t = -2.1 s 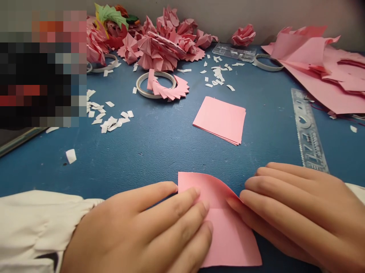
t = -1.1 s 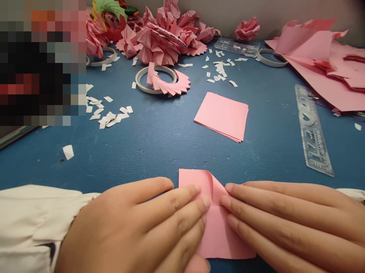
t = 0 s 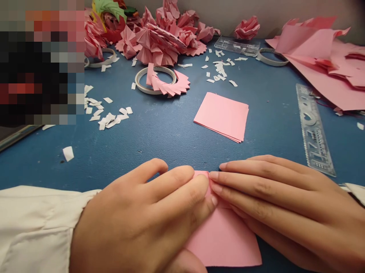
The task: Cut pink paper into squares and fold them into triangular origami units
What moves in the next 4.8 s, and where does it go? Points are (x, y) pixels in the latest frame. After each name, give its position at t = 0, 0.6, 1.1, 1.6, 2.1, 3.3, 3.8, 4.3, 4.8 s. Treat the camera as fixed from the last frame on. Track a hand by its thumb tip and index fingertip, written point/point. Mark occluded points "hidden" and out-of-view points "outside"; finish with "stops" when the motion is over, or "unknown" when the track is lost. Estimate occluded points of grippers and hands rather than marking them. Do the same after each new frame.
left hand: (228, 272)/(214, 202) (213, 229)/(211, 200) (209, 225)/(210, 204) (205, 221)/(211, 203) (205, 220)/(213, 203) (204, 210)/(210, 202) (207, 211)/(213, 199) (203, 214)/(210, 202) (204, 217)/(213, 203)
right hand: (242, 206)/(213, 191) (240, 204)/(213, 192) (239, 196)/(213, 186) (231, 202)/(207, 174) (227, 201)/(210, 178) (229, 196)/(209, 178) (233, 204)/(212, 189) (227, 201)/(205, 176) (242, 228)/(235, 218)

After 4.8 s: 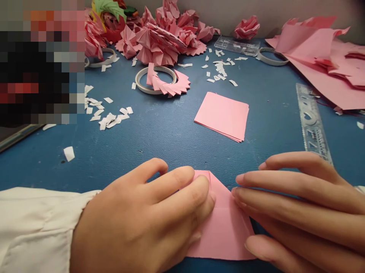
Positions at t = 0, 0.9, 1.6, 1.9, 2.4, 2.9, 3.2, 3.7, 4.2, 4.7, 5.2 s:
left hand: (206, 216)/(214, 202) (191, 177)/(183, 192) (184, 180)/(179, 198) (193, 216)/(209, 201) (182, 204)/(209, 198) (180, 202)/(210, 197) (191, 216)/(209, 198) (192, 218)/(211, 195) (190, 213)/(210, 197) (200, 222)/(210, 204) (200, 213)/(209, 196)
right hand: (244, 227)/(236, 217) (271, 229)/(226, 223) (278, 228)/(224, 219) (280, 228)/(225, 220) (247, 213)/(217, 206) (233, 223)/(217, 194) (230, 236)/(216, 199) (253, 207)/(215, 192) (249, 202)/(214, 191) (252, 204)/(215, 192) (256, 206)/(214, 193)

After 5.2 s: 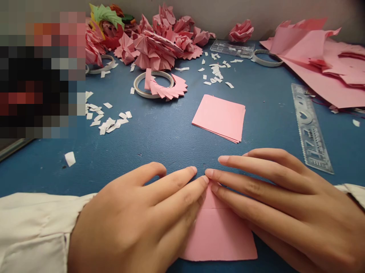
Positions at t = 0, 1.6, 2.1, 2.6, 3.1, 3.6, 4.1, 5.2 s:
pink origami paper sheet: (212, 221) (213, 219) (214, 221) (214, 222) (215, 222) (213, 219) (212, 219) (211, 209)
left hand: (197, 215)/(207, 197) (189, 232)/(203, 212) (200, 241)/(210, 203) (196, 229)/(207, 203) (216, 247)/(214, 203) (198, 242)/(220, 223) (175, 242)/(200, 228) (215, 220)/(200, 232)
right hand: (252, 206)/(212, 194) (254, 207)/(216, 201) (240, 221)/(216, 202) (239, 240)/(211, 200) (233, 254)/(211, 201) (238, 269)/(208, 201) outside/(209, 203) (234, 212)/(236, 229)

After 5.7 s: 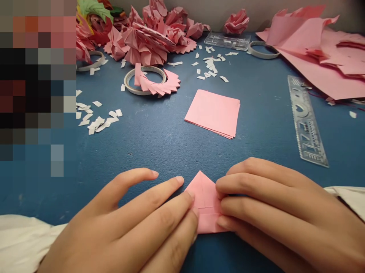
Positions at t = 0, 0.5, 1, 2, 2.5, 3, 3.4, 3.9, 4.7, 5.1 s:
pink origami paper sheet: (204, 207) (207, 205) (202, 200) stops
left hand: (190, 231)/(196, 220) (211, 260)/(210, 214) (175, 243)/(202, 215) (178, 231)/(198, 211) (181, 240)/(207, 215) (184, 246)/(201, 216) (180, 247)/(200, 218) (174, 246)/(191, 219) (196, 244)/(202, 222) (201, 246)/(204, 223)
right hand: (225, 201)/(226, 219) (223, 200)/(221, 222) (236, 220)/(215, 213) (233, 212)/(211, 207) (231, 211)/(209, 209) (223, 212)/(208, 207) outside/(222, 231) (230, 252)/(221, 231) (224, 205)/(219, 211) (225, 202)/(214, 204)

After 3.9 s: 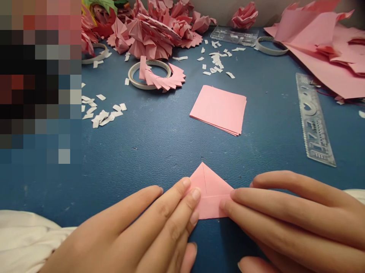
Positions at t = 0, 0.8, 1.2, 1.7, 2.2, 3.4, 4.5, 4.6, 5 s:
left hand: (178, 238)/(195, 213) (202, 236)/(207, 216) (207, 239)/(209, 217) (208, 228)/(209, 206) (218, 239)/(210, 204) (201, 229)/(198, 228) (200, 220)/(182, 231) (201, 232)/(177, 237) (176, 193)/(173, 225)
right hand: (236, 246)/(226, 225) (230, 200)/(225, 205) (231, 197)/(219, 198) (227, 198)/(233, 204) (232, 190)/(232, 203) outside/(187, 223) (232, 205)/(224, 225) (229, 202)/(222, 221) (226, 190)/(232, 204)

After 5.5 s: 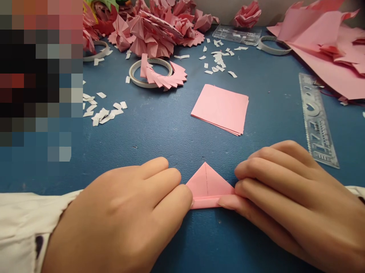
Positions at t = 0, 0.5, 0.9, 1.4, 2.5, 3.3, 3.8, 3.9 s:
left hand: (165, 190)/(166, 231) (204, 220)/(199, 210) (207, 238)/(204, 211) (207, 231)/(201, 205) (205, 246)/(199, 208) (202, 237)/(199, 207) (202, 239)/(201, 207) (200, 241)/(198, 209)
right hand: (226, 187)/(241, 204) (227, 192)/(221, 198) (227, 191)/(227, 200) (231, 195)/(227, 204) (229, 192)/(225, 200) unknown

